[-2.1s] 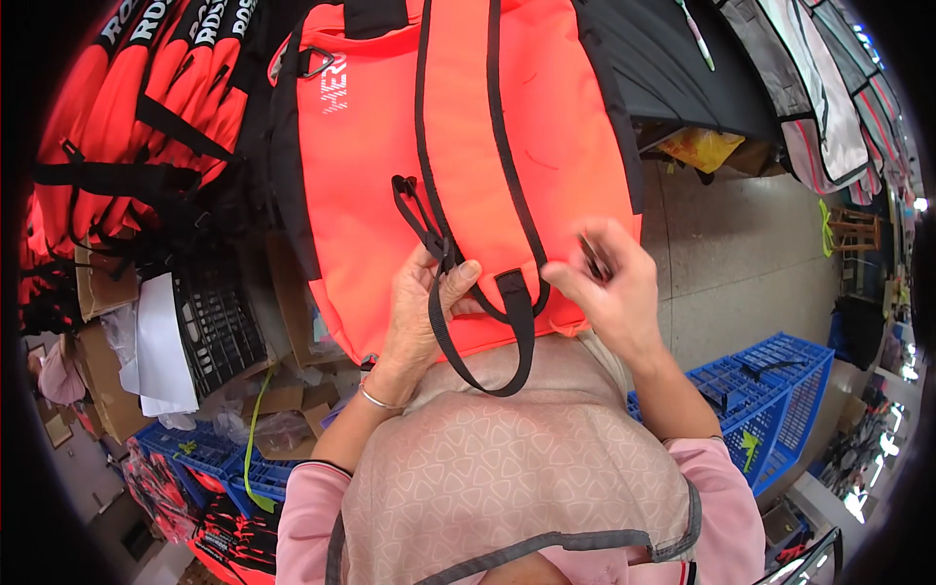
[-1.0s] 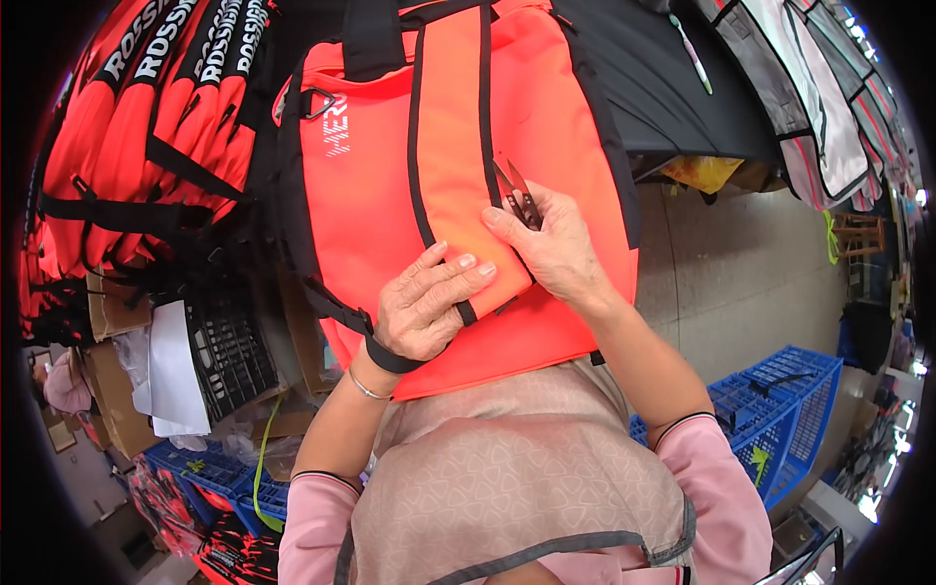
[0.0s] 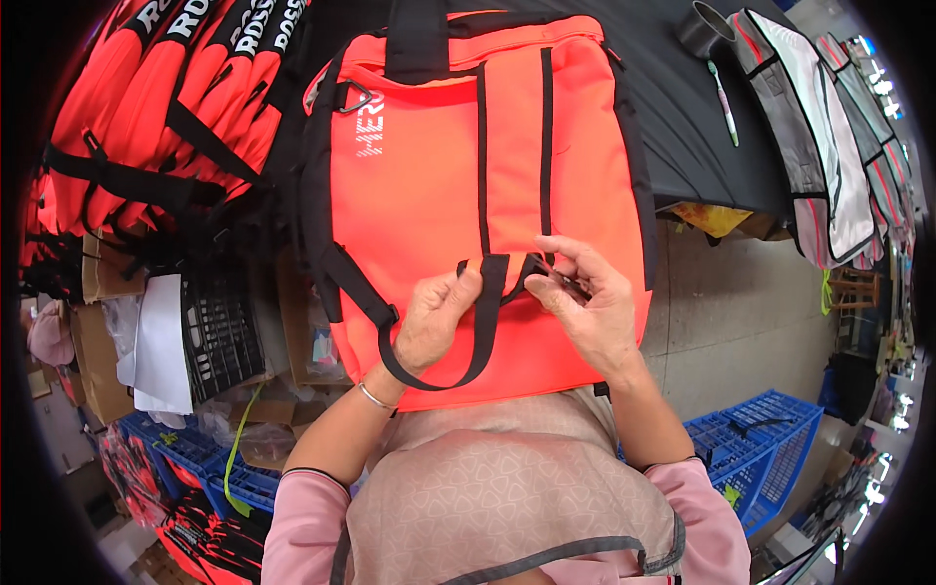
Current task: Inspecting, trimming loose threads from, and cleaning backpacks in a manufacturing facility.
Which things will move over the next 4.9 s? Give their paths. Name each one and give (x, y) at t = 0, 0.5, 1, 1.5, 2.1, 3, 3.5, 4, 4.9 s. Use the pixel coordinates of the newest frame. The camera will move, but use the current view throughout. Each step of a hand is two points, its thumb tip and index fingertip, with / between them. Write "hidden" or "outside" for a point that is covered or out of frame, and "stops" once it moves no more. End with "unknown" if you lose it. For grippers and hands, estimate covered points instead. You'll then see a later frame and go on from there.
black-handled thread snips: (567, 282) (539, 278) (541, 295) (593, 331) (579, 328) (576, 319) (576, 316) stops
left hand: (472, 274)/(494, 278) (489, 275)/(502, 293) (484, 273)/(505, 286) (507, 321)/(515, 299) (506, 324)/(523, 311) (514, 323)/(529, 307) (516, 322)/(531, 300) stops
right hand: (534, 286)/(542, 245) (521, 266)/(527, 260) (518, 300)/(507, 282) (566, 357)/(572, 305) (573, 341)/(587, 314) (569, 330)/(583, 305) (564, 328)/(576, 306) (565, 327)/(572, 311) (563, 322)/(576, 303)

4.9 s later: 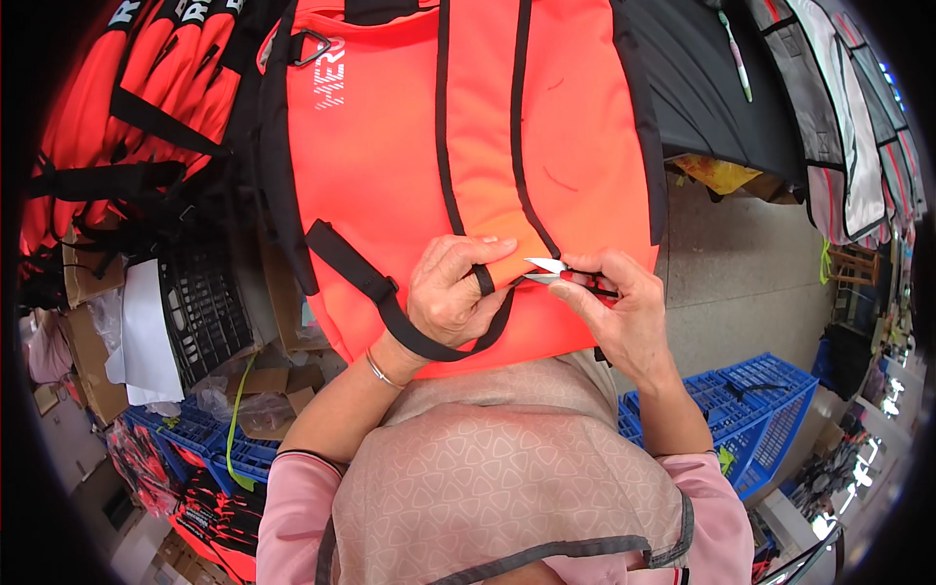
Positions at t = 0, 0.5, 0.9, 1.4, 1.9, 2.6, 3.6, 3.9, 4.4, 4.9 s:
black-handled thread snips: (567, 275) (586, 253) (566, 263) (573, 260) (571, 259) (570, 251) (565, 251) (565, 252) (575, 266) (523, 190)
left hand: (501, 282)/(518, 259) (517, 273)/(525, 251) (516, 277)/(521, 259) (517, 285)/(523, 264) (517, 286)/(520, 268) (513, 285)/(520, 263) (513, 288)/(521, 267) (513, 287)/(523, 265) (475, 228)/(509, 245) (474, 235)/(472, 262)
right hand: (557, 288)/(571, 265) (570, 263)/(586, 250) (558, 277)/(584, 258) (565, 268)/(578, 267) (567, 270)/(586, 259) (563, 264)/(584, 254) (566, 264)/(586, 249) (565, 265)/(586, 245) (546, 301)/(550, 241) (497, 209)/(508, 212)

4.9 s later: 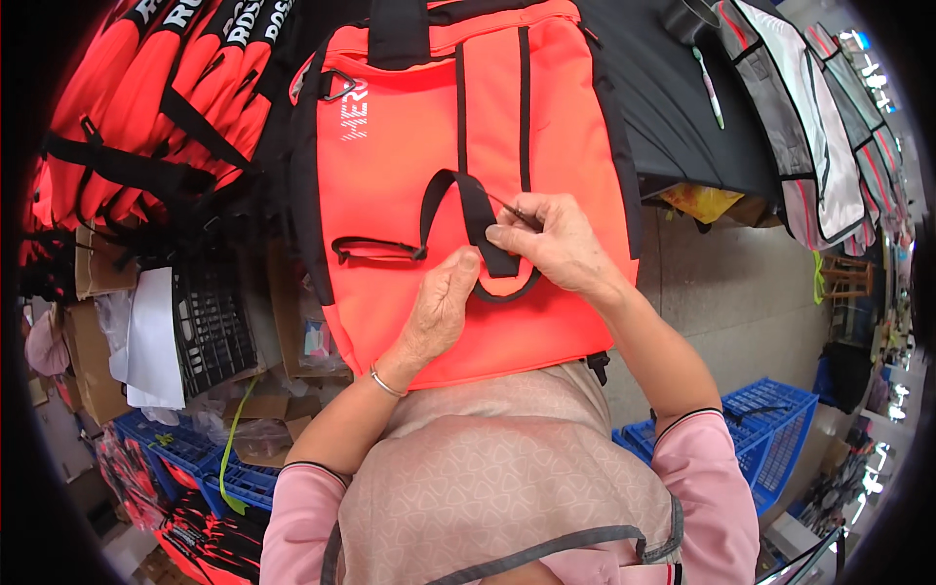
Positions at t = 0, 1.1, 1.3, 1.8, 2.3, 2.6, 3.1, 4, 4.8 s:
black-handled thread snips: (519, 215) (565, 312) (614, 292) (537, 329) (517, 289) (546, 370) (531, 318) (557, 339) (525, 325)
left hand: (477, 254)/(475, 281) (516, 266)/(500, 285) (517, 267)/(499, 287) (521, 269)/(509, 284) (511, 248)/(492, 271) (510, 247)/(489, 272) (515, 255)/(508, 269) (509, 254)/(497, 273) (513, 248)/(493, 273)
right hand: (497, 232)/(507, 235) (540, 322)/(542, 308) (571, 304)/(573, 292) (548, 307)/(534, 292) (530, 281)/(525, 265) (547, 378)/(532, 366) (543, 293)/(528, 280) (552, 339)/(530, 330) (529, 283)/(523, 270)

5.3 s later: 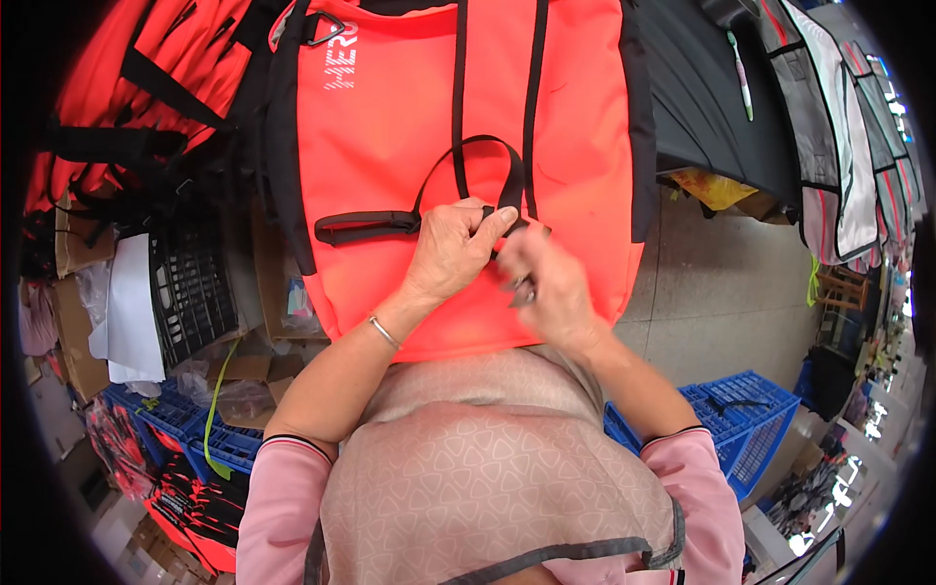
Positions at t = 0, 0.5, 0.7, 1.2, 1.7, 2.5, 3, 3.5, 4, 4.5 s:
black-handled thread snips: (524, 290) (570, 271) (548, 281) (524, 294) (513, 264) (521, 289) (510, 293) (520, 261) (564, 274) (546, 287)
right hand: (512, 282)/(510, 263) (558, 269)/(561, 251) (563, 268)/(542, 249) (530, 257)/(524, 239) (528, 238)/(522, 220) (533, 257)/(521, 245) (521, 250)/(516, 234) (515, 265)/(507, 248) (535, 286)/(550, 257) (553, 264)/(537, 244)

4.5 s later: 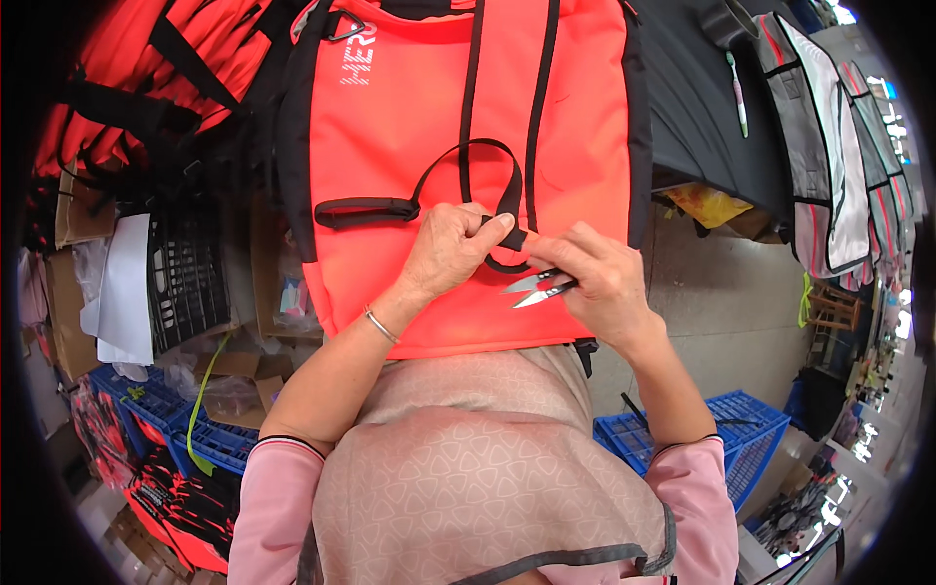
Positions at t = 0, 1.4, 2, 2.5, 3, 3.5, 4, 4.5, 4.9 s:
black-handled thread snips: (544, 287) (544, 289) (526, 293) (521, 298) (555, 242) (545, 241) (544, 240) (552, 239) (558, 237)
right hand: (552, 266)/(537, 244) (542, 263)/(530, 248) (524, 256)/(517, 234) (516, 294)/(505, 274) (553, 263)/(562, 222) (558, 257)/(552, 230) (559, 254)/(556, 242) (555, 265)/(542, 247) (563, 264)/(553, 233)

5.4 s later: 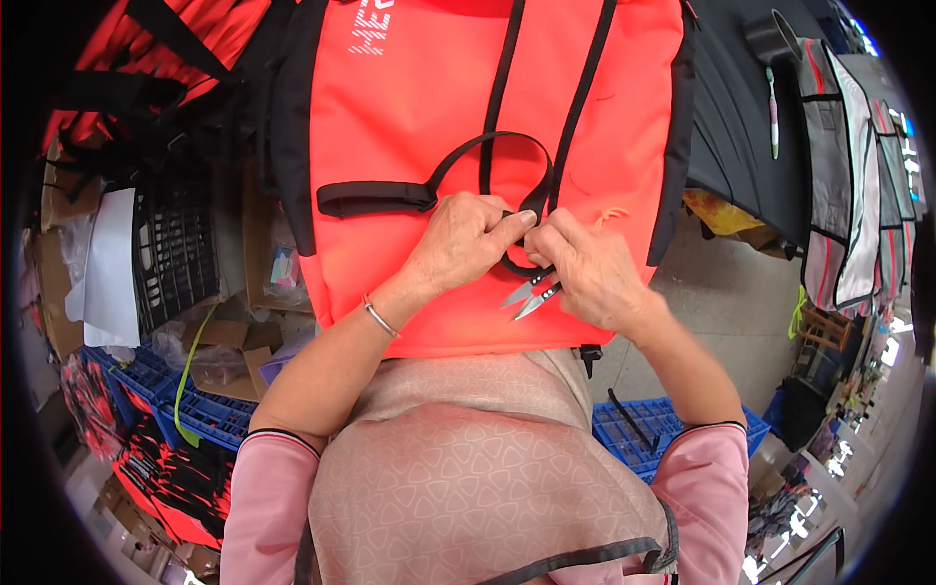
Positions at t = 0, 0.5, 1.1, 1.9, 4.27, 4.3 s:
neon orange backpack with black trim: (486, 143) (486, 144) (484, 145) (486, 121) (491, 137) (489, 137)
black-handled thread snips: (537, 291) (652, 263) (526, 372) outside (528, 162) (526, 164)
left hand: (528, 217)/(493, 240) (529, 236)/(497, 254) (426, 395)/(442, 367) (455, 49)/(448, 18) (499, 259)/(504, 219) (503, 260)/(510, 220)
right hand: (545, 272)/(529, 257) (606, 265)/(605, 267) (522, 374)/(506, 361) (563, 2)/outside (493, 174)/(486, 171) (498, 176)/(491, 168)

